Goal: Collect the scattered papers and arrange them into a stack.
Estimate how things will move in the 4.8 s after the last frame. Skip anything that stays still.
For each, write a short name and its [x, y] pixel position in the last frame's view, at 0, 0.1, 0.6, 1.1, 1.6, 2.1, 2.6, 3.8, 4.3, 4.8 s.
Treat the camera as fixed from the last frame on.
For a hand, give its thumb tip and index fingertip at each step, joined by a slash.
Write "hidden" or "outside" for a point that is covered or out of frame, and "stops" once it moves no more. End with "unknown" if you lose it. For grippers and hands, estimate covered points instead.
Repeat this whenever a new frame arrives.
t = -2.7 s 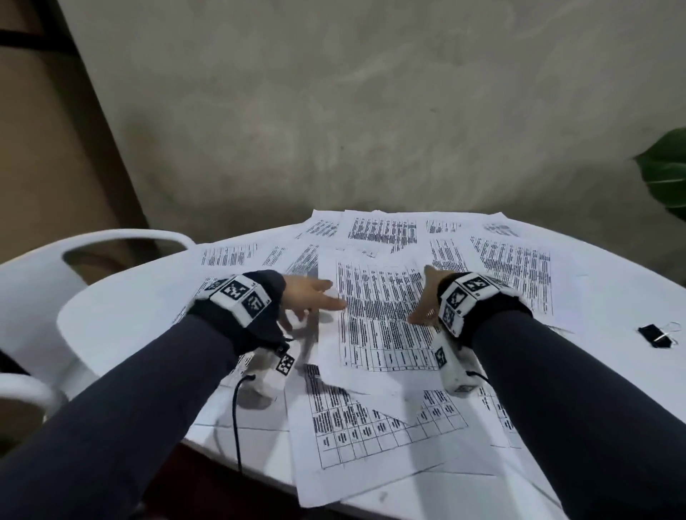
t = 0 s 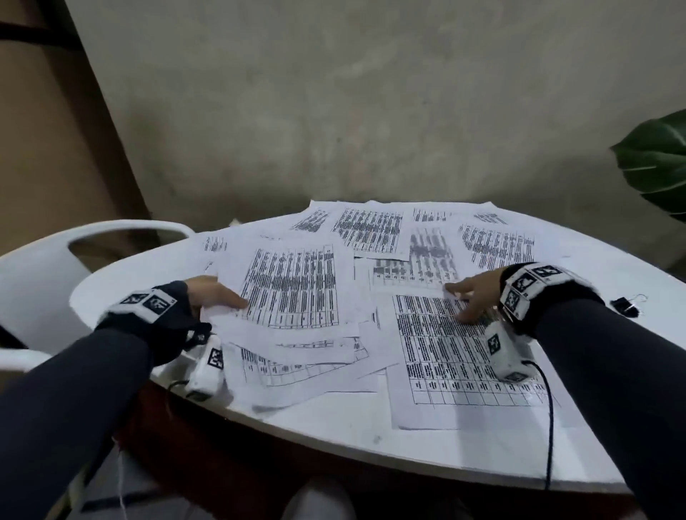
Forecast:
stack of printed papers: [292, 300] [300, 301] [320, 309] [306, 301] [304, 301] [311, 310] [294, 288] [277, 293] stops
small bunch of printed sheets: [418, 263] [408, 274] [419, 277] [422, 287] [476, 115] [327, 255] hidden hidden hidden hidden
bunch of printed sheets: hidden hidden hidden hidden hidden hidden hidden [364, 263] [368, 246] [465, 142]
left hand: [249, 308]/[239, 303] [257, 312]/[251, 311] [267, 327]/[271, 320] [255, 294]/[244, 291] [246, 308]/[236, 293] [249, 249]/[267, 276] [247, 298]/[247, 300] [217, 304]/[203, 306] [228, 303]/[203, 306] [219, 303]/[211, 303]
right hand: [444, 309]/[454, 280] [444, 303]/[446, 292] [448, 298]/[477, 292] [441, 286]/[473, 295] [521, 155]/[520, 140] [387, 272]/[391, 247] [347, 252]/[363, 255] [372, 278]/[389, 271] [371, 258]/[382, 268] [469, 167]/[490, 170]

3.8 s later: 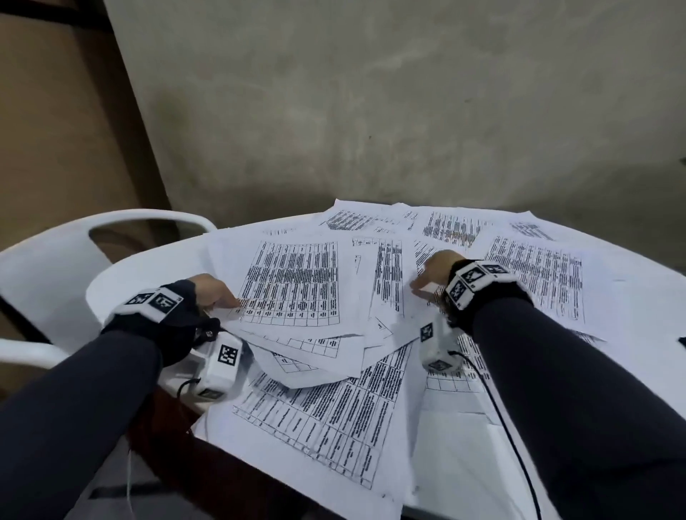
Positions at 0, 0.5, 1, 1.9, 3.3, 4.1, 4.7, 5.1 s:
stack of printed papers: [300, 300] [306, 298] [302, 301] [295, 305] [322, 316] [336, 307] [329, 307] [317, 307]
bunch of printed sheets: [394, 273] [400, 255] [523, 147] [409, 233] [626, 107] outside [466, 294] [426, 298]
left hand: [236, 308]/[222, 311] [249, 308]/[223, 312] [240, 309]/[230, 307] [241, 310]/[226, 306] [263, 321]/[253, 305] [284, 313]/[265, 293] [282, 316]/[266, 303] [282, 319]/[269, 305]
right hand: [404, 290]/[421, 283] [404, 269]/[415, 280] [527, 176]/[549, 180] [460, 238]/[464, 234] [602, 185]/[603, 183] [576, 90]/[625, 55] [524, 300]/[527, 285] [479, 299]/[489, 280]

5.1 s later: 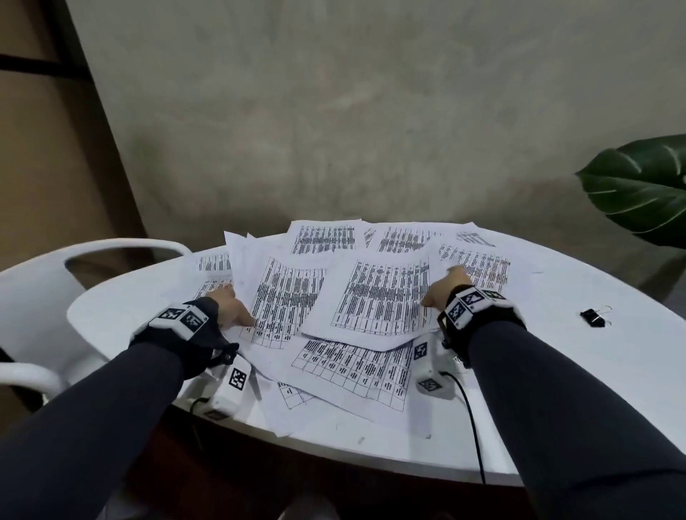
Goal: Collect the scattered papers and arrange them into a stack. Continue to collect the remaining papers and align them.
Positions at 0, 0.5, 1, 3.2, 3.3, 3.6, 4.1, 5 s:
stack of printed papers: [284, 311] [300, 324] [313, 325] [299, 334] [299, 336] [309, 339] stops
bunch of printed sheets: [381, 298] [392, 125] hidden hidden hidden hidden hidden hidden
bunch of printed sheets: [477, 268] [477, 268] [477, 268] [416, 277] [420, 281] [432, 327] [447, 297] [473, 247]
left hand: [252, 323]/[241, 313] [253, 327]/[245, 327] [262, 286]/[260, 305] [252, 312]/[235, 302] [256, 314]/[241, 303] [263, 316]/[247, 306] unknown
right hand: [422, 294]/[431, 278] [440, 150]/[453, 129] [350, 309]/[363, 294] [422, 320]/[425, 299] [438, 325]/[438, 313] [465, 321]/[477, 302] unknown

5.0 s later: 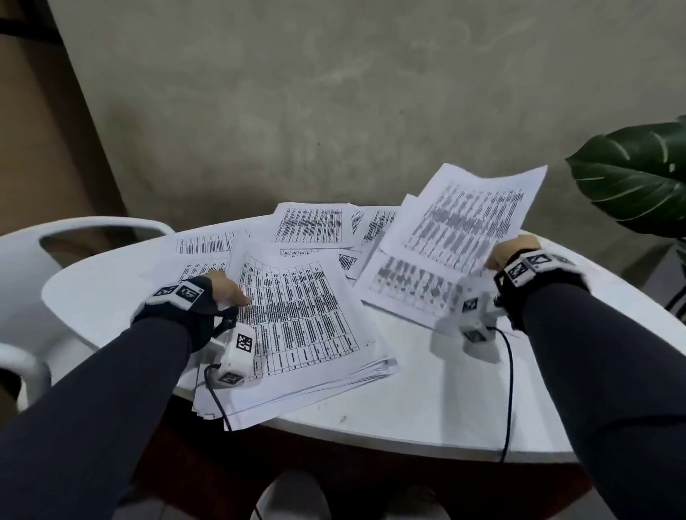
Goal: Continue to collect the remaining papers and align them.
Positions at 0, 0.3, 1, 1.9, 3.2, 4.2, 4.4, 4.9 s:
stack of printed papers: [297, 322] [296, 322] [295, 323] [298, 320] [277, 261] [306, 206] [282, 257] [225, 281]
bunch of printed sheets: [461, 231] [428, 264] [385, 263] [404, 252] hidden hidden hidden hidden
loose printed sheets: [199, 270] [199, 270] [199, 270] [199, 270] [199, 270] [199, 270] [159, 298] hidden
left hand: [251, 303]/[228, 295] [252, 299]/[226, 296] [252, 301]/[232, 300] [255, 300]/[233, 297] [232, 269]/[234, 263] [188, 253]/[177, 239] [170, 288]/[157, 281] [170, 280]/[162, 283]
right hand: [477, 256]/[482, 262] [469, 302]/[481, 300] [423, 290]/[441, 283] [465, 259]/[470, 254] [331, 243]/[348, 247] [322, 206]/[346, 208] [312, 250]/[325, 255] [260, 265]/[270, 264]

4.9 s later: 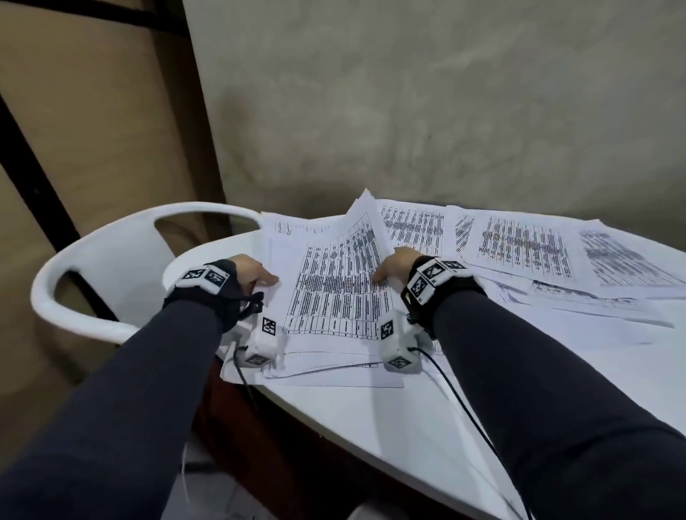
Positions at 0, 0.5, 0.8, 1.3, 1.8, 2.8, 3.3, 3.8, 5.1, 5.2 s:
stack of printed papers: [332, 287] [318, 285] [341, 201] [359, 205] [305, 216] [296, 266] [343, 299] [339, 295] [352, 293] [347, 291]
loose printed sheets: hidden hidden hidden [388, 316] [388, 316] [404, 321] hidden hidden hidden hidden
left hand: [279, 280]/[268, 281] [269, 281]/[277, 269] [290, 203]/[278, 177] [331, 227]/[301, 219] [283, 238]/[272, 237] [273, 286]/[250, 282] [295, 324]/[287, 305] [297, 308]/[287, 306] [313, 307]/[304, 300] [311, 304]/[300, 296]
right hand: [373, 274]/[382, 274] [357, 281]/[365, 276] [386, 211]/[394, 191] [384, 242]/[408, 252] [434, 247]/[447, 239] [456, 334]/[462, 316] [432, 330]/[454, 326] [423, 298]/[422, 303] [469, 310]/[478, 314] [458, 319]/[473, 334]

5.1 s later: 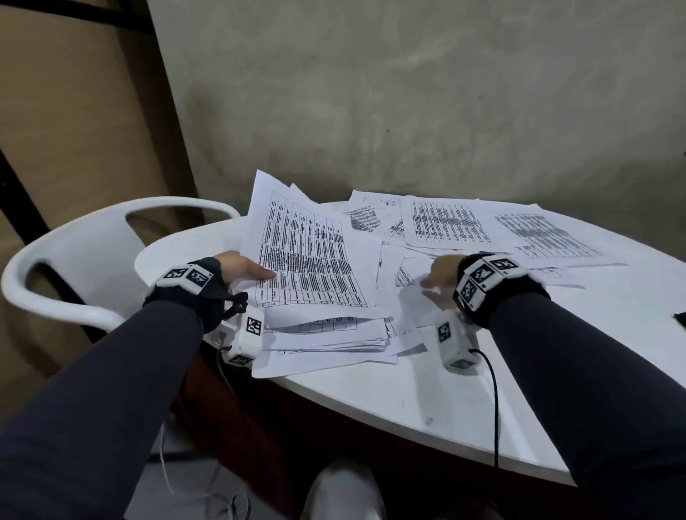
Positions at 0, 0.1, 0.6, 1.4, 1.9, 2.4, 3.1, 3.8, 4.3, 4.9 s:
stack of printed papers: [311, 268] [307, 267] [316, 287] [320, 302] [375, 283] [391, 300] [385, 296] [339, 307] [394, 136] [391, 173]
left hand: [274, 281]/[268, 277] [274, 278]/[265, 274] [286, 276]/[274, 279] [268, 292]/[277, 285] [317, 272]/[304, 275] [316, 264]/[306, 251] [304, 282]/[305, 279] [271, 279]/[275, 261] [324, 157]/[316, 143] [358, 169]/[316, 156]
right hand: [414, 279]/[424, 284] [404, 286]/[419, 301] [398, 299]/[411, 293] [358, 280]/[366, 288] [421, 269]/[430, 273] [438, 288]/[444, 293] [430, 284]/[433, 289] [381, 291]/[378, 283] [429, 151]/[446, 141] [438, 171]/[480, 144]

